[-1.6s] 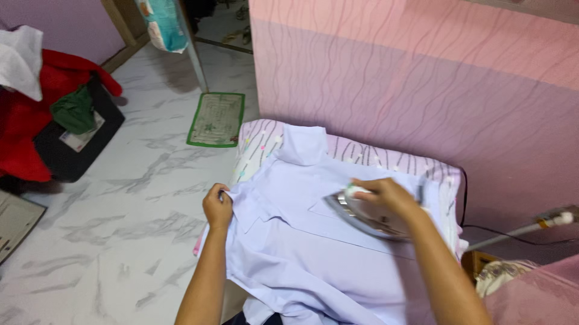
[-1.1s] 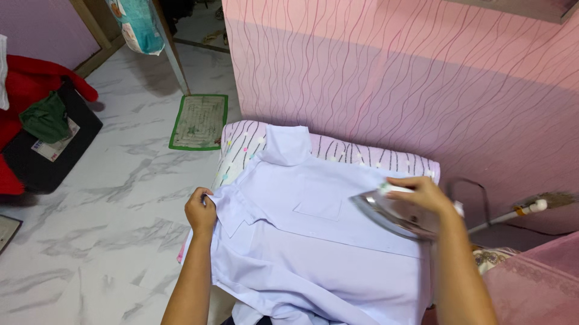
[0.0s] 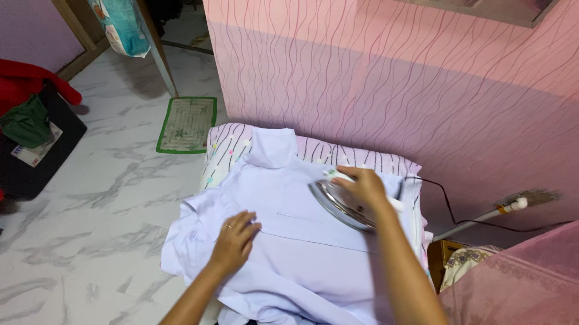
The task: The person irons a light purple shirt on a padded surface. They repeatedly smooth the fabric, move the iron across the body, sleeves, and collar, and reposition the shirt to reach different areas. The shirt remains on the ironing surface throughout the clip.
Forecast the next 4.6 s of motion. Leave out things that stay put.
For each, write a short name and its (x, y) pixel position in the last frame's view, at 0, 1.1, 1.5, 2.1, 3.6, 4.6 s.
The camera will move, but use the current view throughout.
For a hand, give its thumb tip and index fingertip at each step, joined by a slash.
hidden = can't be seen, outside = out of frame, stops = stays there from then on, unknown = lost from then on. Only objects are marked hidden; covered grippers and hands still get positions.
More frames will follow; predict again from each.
white and chrome clothes iron: (351, 201) (299, 182) (371, 194) (333, 185) (326, 179) (422, 231)
right hand: (333, 183)/(338, 169) (276, 162)/(284, 150) (353, 172)/(358, 163) (313, 170)/(320, 159) (307, 161)/(312, 150) (424, 196)/(445, 181)

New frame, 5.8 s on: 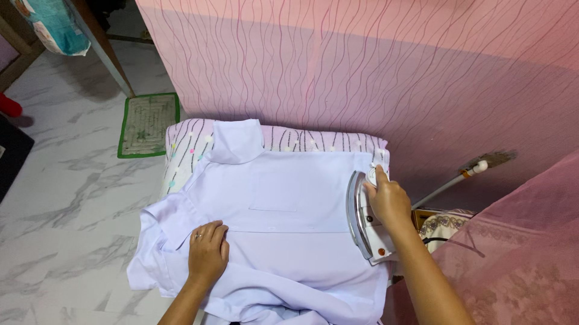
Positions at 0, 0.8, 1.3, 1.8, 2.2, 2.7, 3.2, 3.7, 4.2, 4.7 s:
white and chrome clothes iron: (369, 215) (364, 221) (324, 228) (294, 219) (401, 218) (397, 168) (368, 145) (365, 143) stops
light purple collared shirt: (267, 224) (266, 226) (271, 226) (271, 234) (275, 226) (239, 237) (252, 238) (245, 229) (256, 238) (255, 237)
left hand: (224, 239)/(225, 228) (223, 241)/(225, 230) (160, 261)/(131, 257) (159, 247)/(154, 250) (168, 247)/(165, 243) (104, 289)/(93, 286) (249, 269)/(248, 246) (287, 273)/(291, 251) (199, 241)/(197, 226) (147, 233)/(147, 233)
right hand: (364, 185)/(378, 167) (361, 192)/(376, 178) (306, 225)/(299, 193) (276, 223)/(261, 199) (391, 203)/(397, 174) (448, 129)/(426, 142) (404, 148)/(392, 145) (407, 150)/(390, 145) (393, 168)/(392, 160) (342, 212)/(361, 201)

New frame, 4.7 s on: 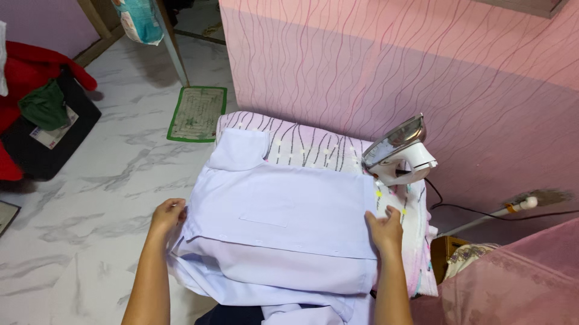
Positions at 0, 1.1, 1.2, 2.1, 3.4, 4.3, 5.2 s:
light purple collared shirt: (280, 226) (301, 260) (306, 262) (295, 247) (303, 257) (299, 247) (305, 255)
left hand: (185, 202)/(184, 203) (276, 201)/(282, 193) (314, 222)/(318, 223) (334, 252)/(330, 249) (288, 197)/(290, 192) (296, 186)/(289, 188) (333, 220)/(337, 201)
right hand: (369, 217)/(390, 210) (377, 253)/(378, 239) (352, 219)/(355, 207) (346, 198)/(353, 201) (339, 213)/(347, 203) (355, 205)/(361, 198) (359, 203)/(361, 201)

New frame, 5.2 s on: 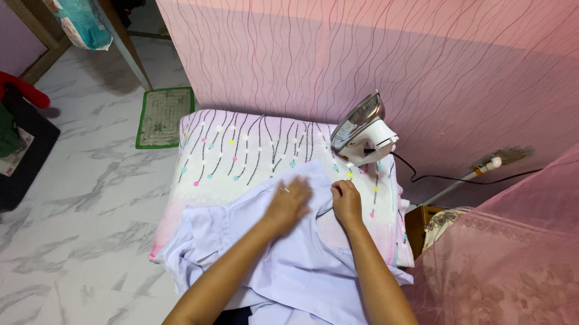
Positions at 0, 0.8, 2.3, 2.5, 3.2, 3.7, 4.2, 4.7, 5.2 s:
white and chrome clothes iron: (365, 133) (365, 133) (309, 186) (285, 176) (294, 193) (302, 201) (279, 185) (307, 209) (277, 180)
light purple collared shirt: (285, 248) (278, 248) (269, 242) (265, 242) (267, 248) (272, 244) (263, 247) (271, 245) (266, 246)
left hand: (307, 209)/(309, 190) (324, 233)/(321, 200) (245, 200)/(238, 201) (244, 203)/(234, 195) (236, 204)/(228, 208) (235, 199)/(223, 207) stops
right hand: (332, 188)/(334, 186) (335, 183)/(336, 182) (290, 180)/(288, 158) (259, 160)/(267, 139) (277, 185)/(279, 163) (292, 195)/(289, 172) (262, 176)/(267, 155) (300, 207)/(290, 181) (256, 172)/(260, 149)

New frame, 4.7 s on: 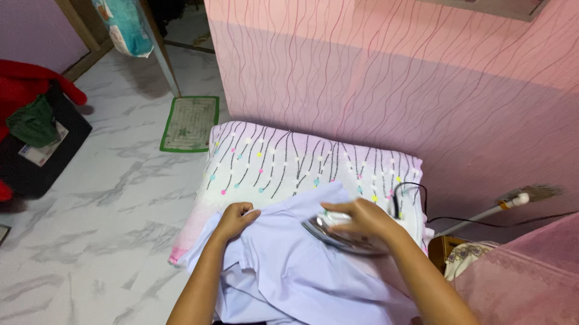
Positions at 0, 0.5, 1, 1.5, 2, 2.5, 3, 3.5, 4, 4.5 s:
white and chrome clothes iron: (346, 234) (309, 201) (375, 197) (415, 164) (403, 166) stops
light purple collared shirt: (291, 264) (287, 265) (298, 262) (287, 258) (289, 261) (301, 267) (303, 225) (296, 220) (295, 224) (295, 225)
left hand: (259, 214)/(246, 221) (258, 215)/(246, 222) (257, 215)/(245, 223) (256, 217)/(245, 224) (258, 214)/(251, 218) (267, 220)/(270, 218) (210, 148)/(212, 132) (263, 209)/(269, 194) (305, 197)/(312, 193) (283, 169)/(288, 151)
right hand: (329, 229)/(320, 202) (286, 189)/(290, 167) (352, 176)/(363, 160) (464, 170)/(447, 163) (463, 185)/(438, 175) (403, 315)/(407, 307) (450, 189)/(453, 191) (384, 247)/(397, 236) (384, 260)/(396, 242) (384, 263)/(397, 246)

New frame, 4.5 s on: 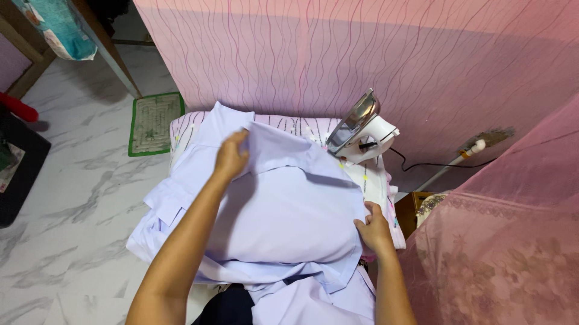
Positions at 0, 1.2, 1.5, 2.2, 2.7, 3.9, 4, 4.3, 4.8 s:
light purple collared shirt: (267, 203) (258, 202) (253, 200) (253, 177) (197, 169) outside outside (2, 294) outside
left hand: (246, 151)/(248, 132) (143, 256)/(151, 267) (128, 228)/(149, 232) (216, 212)/(216, 191) (100, 177)/(101, 173) outside outside outside outside
right hand: (357, 225)/(368, 207) (282, 281)/(291, 257) (284, 258)/(285, 261) (272, 214)/(260, 183) (160, 94)/(147, 86) (11, 117)/outside (10, 119)/outside (64, 135)/(52, 134) (32, 64)/outside

